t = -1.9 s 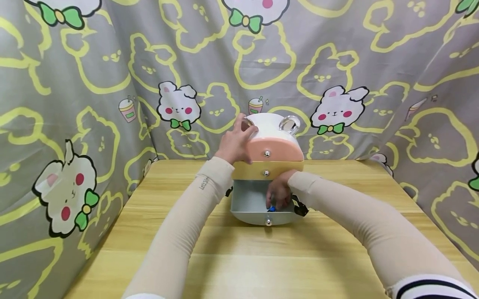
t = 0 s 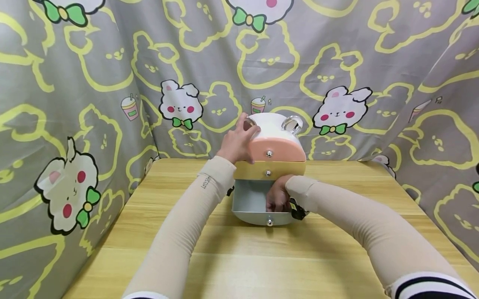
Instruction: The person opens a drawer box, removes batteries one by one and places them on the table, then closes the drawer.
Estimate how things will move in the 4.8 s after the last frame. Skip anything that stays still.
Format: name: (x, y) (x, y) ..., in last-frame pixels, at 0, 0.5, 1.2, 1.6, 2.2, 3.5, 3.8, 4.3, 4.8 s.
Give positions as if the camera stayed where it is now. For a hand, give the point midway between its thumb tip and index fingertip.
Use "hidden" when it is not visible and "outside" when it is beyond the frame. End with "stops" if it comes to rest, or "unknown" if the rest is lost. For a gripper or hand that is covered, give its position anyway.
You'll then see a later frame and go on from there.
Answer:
right hand: (280, 216) (281, 215) (276, 213) (278, 217) (266, 219) (267, 221) (266, 221) (260, 221) (258, 218)

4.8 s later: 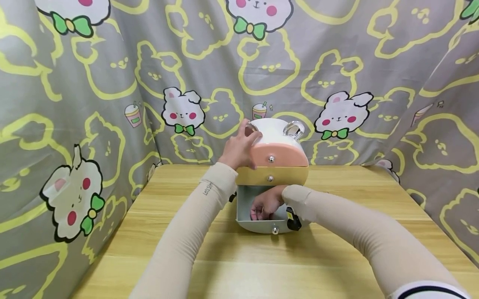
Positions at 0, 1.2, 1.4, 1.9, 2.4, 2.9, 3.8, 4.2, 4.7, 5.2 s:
dark blue battery: hidden (280, 210) (280, 207) (277, 202) (283, 202) (288, 199) (310, 192) (318, 192) stops
right hand: (261, 225) (272, 210) (272, 209) (273, 204) (274, 201) (281, 198) (306, 190) (315, 190) (317, 191) (318, 193)

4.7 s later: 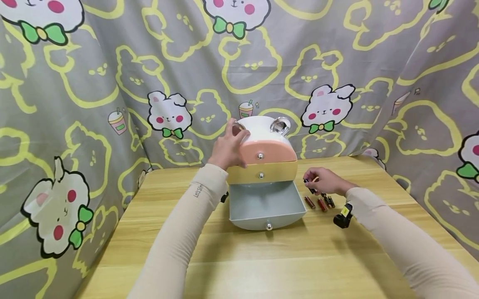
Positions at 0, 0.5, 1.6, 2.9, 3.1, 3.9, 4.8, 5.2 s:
gray-green drawer with silver knob: (267, 216) (267, 216) (267, 216) (267, 216) (267, 216) (268, 216) (263, 199) (262, 194)
right hand: (307, 184) (309, 186) (309, 188) (312, 188) (315, 197) (270, 229) (262, 205) (260, 199)

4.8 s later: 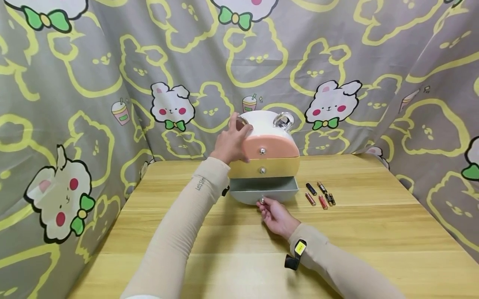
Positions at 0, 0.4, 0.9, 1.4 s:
gray-green drawer with silver knob: (263, 194) (263, 189) (262, 185) (261, 183)
right hand: (262, 200) (260, 194) (261, 189) (262, 187)

